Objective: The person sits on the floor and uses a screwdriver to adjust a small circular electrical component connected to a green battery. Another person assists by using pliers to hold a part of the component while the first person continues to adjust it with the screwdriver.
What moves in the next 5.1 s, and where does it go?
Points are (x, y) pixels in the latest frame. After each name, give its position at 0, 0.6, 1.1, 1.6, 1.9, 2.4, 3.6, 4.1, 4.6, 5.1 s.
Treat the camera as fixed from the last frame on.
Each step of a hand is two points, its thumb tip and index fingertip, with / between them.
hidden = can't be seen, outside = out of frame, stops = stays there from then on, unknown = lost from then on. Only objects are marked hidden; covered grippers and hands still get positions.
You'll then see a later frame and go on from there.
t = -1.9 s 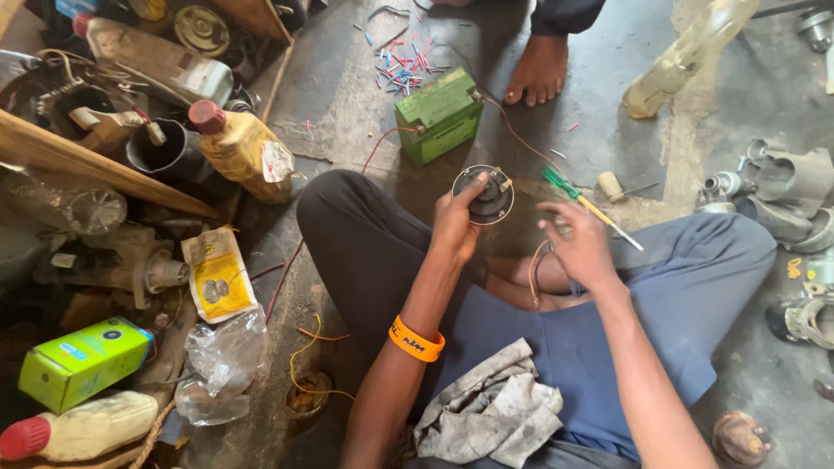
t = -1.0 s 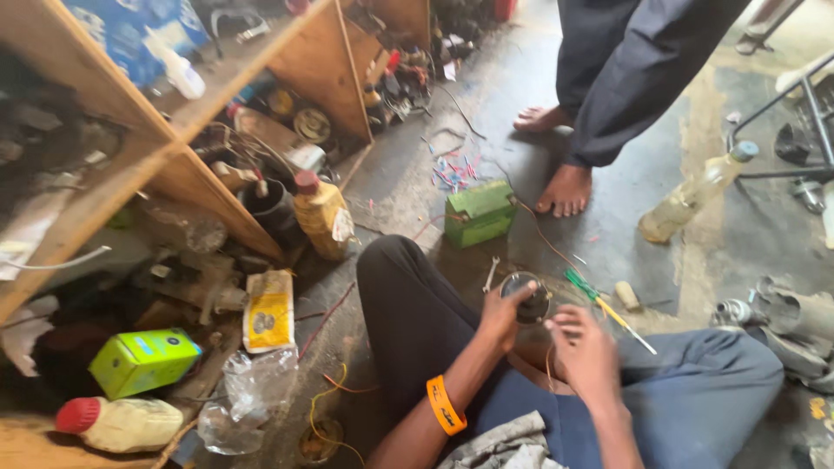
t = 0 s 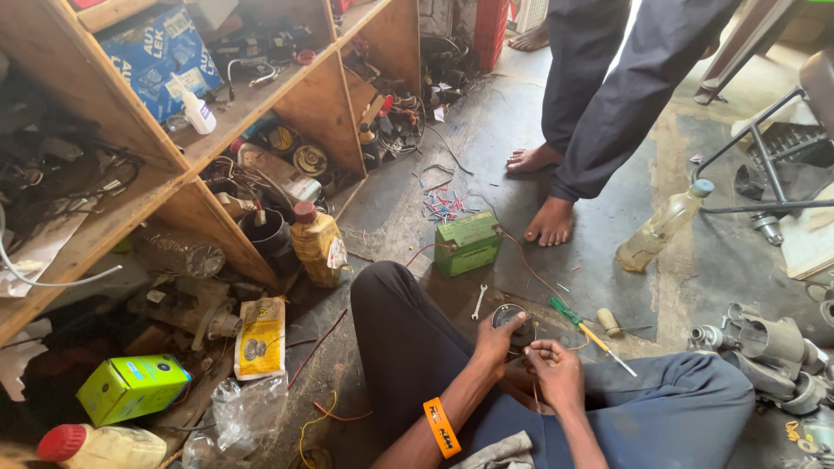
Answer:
right hand: (528, 352)/(530, 350) (527, 346)/(528, 343) (530, 339)/(530, 338) stops

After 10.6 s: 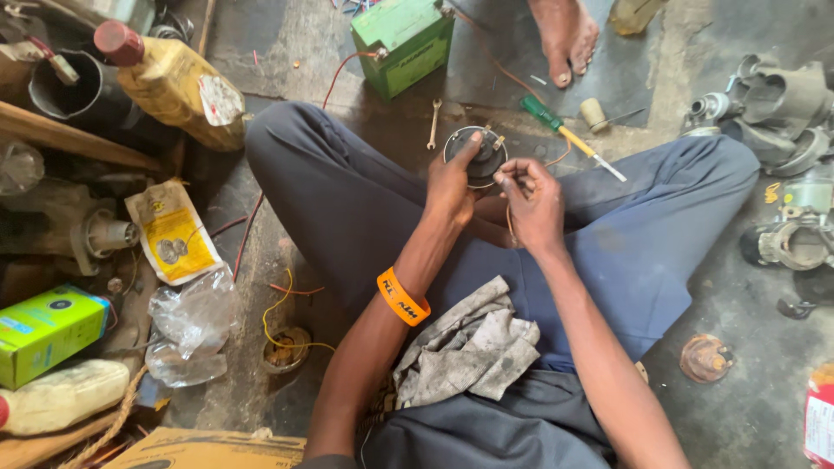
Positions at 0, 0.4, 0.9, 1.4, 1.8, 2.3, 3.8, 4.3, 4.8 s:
round black horn with metal rim: (474, 156) (485, 162) (486, 164) (478, 160) (476, 164) (473, 162) (477, 161) (505, 157) (466, 148)
left hand: (474, 138)/(480, 136) (488, 144)/(491, 138) (489, 146)/(492, 143) (480, 143)/(485, 139) (480, 147)/(479, 141) (477, 145)/(478, 140) (473, 145)/(479, 141) (482, 142)/(504, 133) (460, 127)/(471, 123)
right hand: (498, 177)/(502, 168) (509, 185)/(509, 180) (509, 186)/(512, 180) (500, 184)/(502, 178) (501, 186)/(502, 179) (501, 181)/(499, 176) (501, 178)/(496, 190) (531, 186)/(525, 189) (523, 172)/(515, 172)

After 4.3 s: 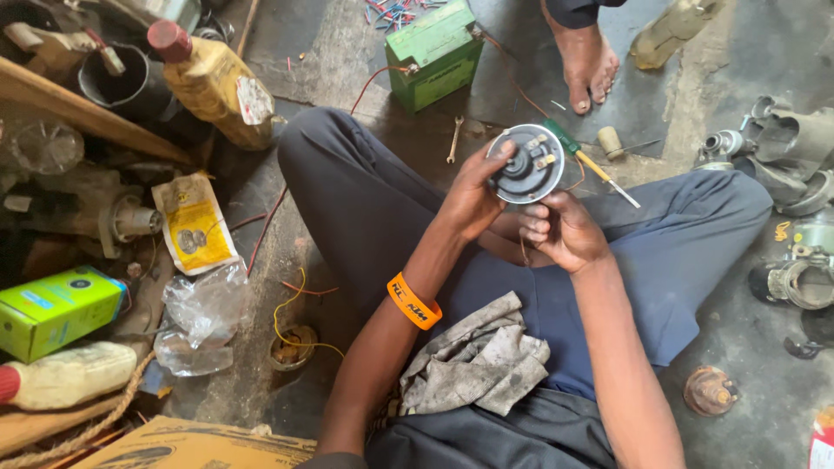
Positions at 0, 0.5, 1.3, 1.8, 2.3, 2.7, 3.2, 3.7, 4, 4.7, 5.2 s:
round black horn with metal rim: (525, 164) (487, 153) (414, 82) (440, 69) (473, 93) (476, 101) (476, 116) (475, 131) (477, 119) (464, 101) (463, 95)
small silver wrench: (455, 139) (455, 139) hidden hidden (528, 80) (526, 86) (523, 93) (535, 121) (538, 112) (506, 68) (501, 59)
green-handled screwdriver: (590, 163) (590, 163) (590, 163) (590, 163) (590, 163) (590, 163) (590, 163) (590, 163) (590, 163) (590, 163) (584, 126)
left hand: (506, 147)/(526, 141) (484, 132)/(493, 129) (417, 62)/(406, 60) (459, 68)/(441, 46) (488, 90)/(488, 72) (490, 95)/(490, 79) (489, 104)/(492, 94) (492, 131)/(497, 107) (493, 107)/(501, 93) (452, 73)/(468, 73) (452, 68)/(464, 68)
right hand: (547, 194)/(541, 196) (539, 180)/(531, 180) (445, 146)/(458, 127) (476, 124)/(475, 117) (529, 70)/(521, 69) (530, 75)/(522, 75) (523, 86)/(515, 86) (538, 112)/(528, 110) (539, 103)/(532, 100) (580, 78)/(573, 79) (572, 112)/(582, 95)

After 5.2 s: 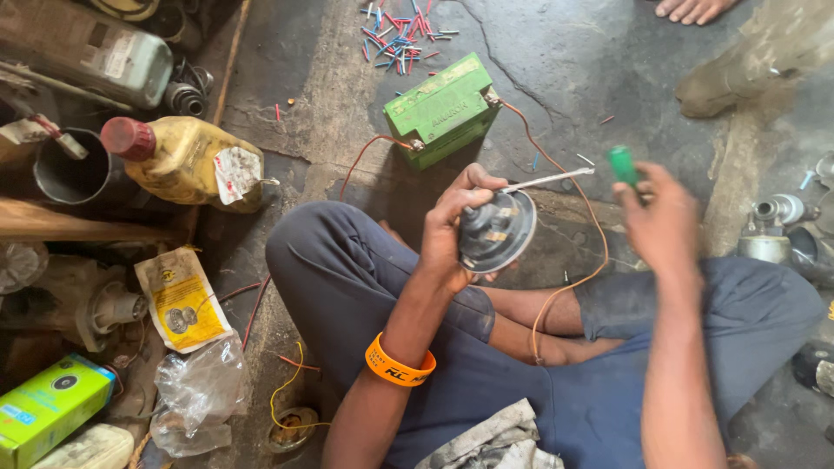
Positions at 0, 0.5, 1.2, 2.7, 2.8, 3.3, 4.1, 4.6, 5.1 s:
round black horn with metal rim: (496, 229) (544, 269) (546, 270) (556, 202) (552, 203) (549, 200) (552, 198) (543, 195) (528, 189)
small silver wrench: (547, 179) (583, 222) hidden (551, 179) (547, 176) (534, 177) hidden hidden hidden
green-handled screwdriver: (632, 193) (610, 256) (584, 285) (625, 240) (625, 238) (601, 212) (602, 216) (604, 228) (603, 234)
left hand: (484, 195)/(498, 189) (553, 250)/(553, 231) (563, 257)/(557, 234) (556, 219)/(560, 188) (548, 224)/(554, 190) (549, 223)/(553, 179) (552, 218)/(555, 175) (549, 212)/(546, 172) (539, 200)/(532, 160)
right hand: (622, 190)/(637, 167) (612, 211)/(574, 216) (573, 234)/(556, 234) (579, 203)/(581, 223) (575, 204)/(576, 225) (581, 195)/(584, 164) (586, 200)/(590, 171) (572, 208)/(574, 176) (566, 212)/(572, 184)

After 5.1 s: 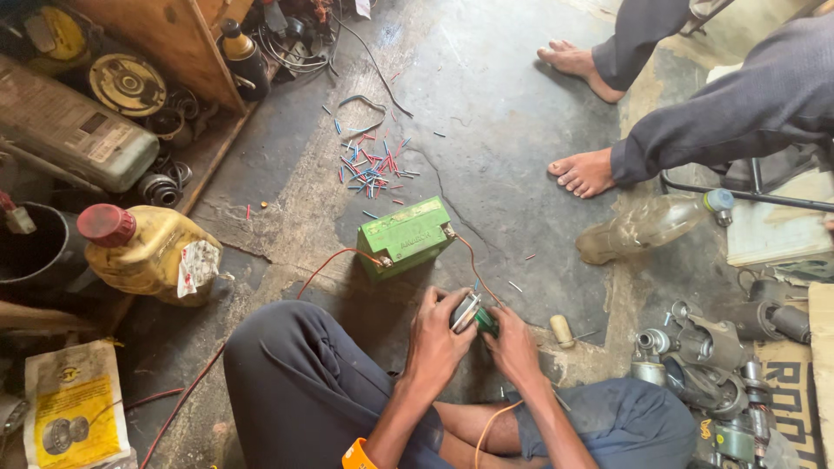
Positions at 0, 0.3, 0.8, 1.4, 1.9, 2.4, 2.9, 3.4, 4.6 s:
round black horn with metal rim: (463, 313) (464, 315) (470, 315) (480, 307) (486, 333) (490, 340) (492, 340) (492, 343) (499, 358)
small silver wrench: hidden hidden hidden (558, 303) (542, 299) (543, 309) (537, 313) (535, 309) (545, 315)
green-handled screwdriver: (517, 357) (516, 357) (527, 344) (625, 314) (602, 303) (601, 311) (590, 313) (584, 311) (591, 306)
left hand: (472, 324)/(466, 288) (472, 326)/(468, 290) (481, 326)/(477, 292) (484, 319)/(475, 295) (491, 346)/(494, 312) (488, 354)/(511, 315) (489, 357)/(512, 318) (495, 362)/(510, 321) (513, 382)/(517, 345)
right hand: (486, 335)/(490, 311) (477, 334)/(478, 308) (499, 325)/(504, 308) (590, 312)/(595, 305) (558, 289)/(564, 287) (559, 298)/(567, 293) (550, 304)/(555, 296) (548, 300)/(553, 290) (554, 297)/(556, 284)

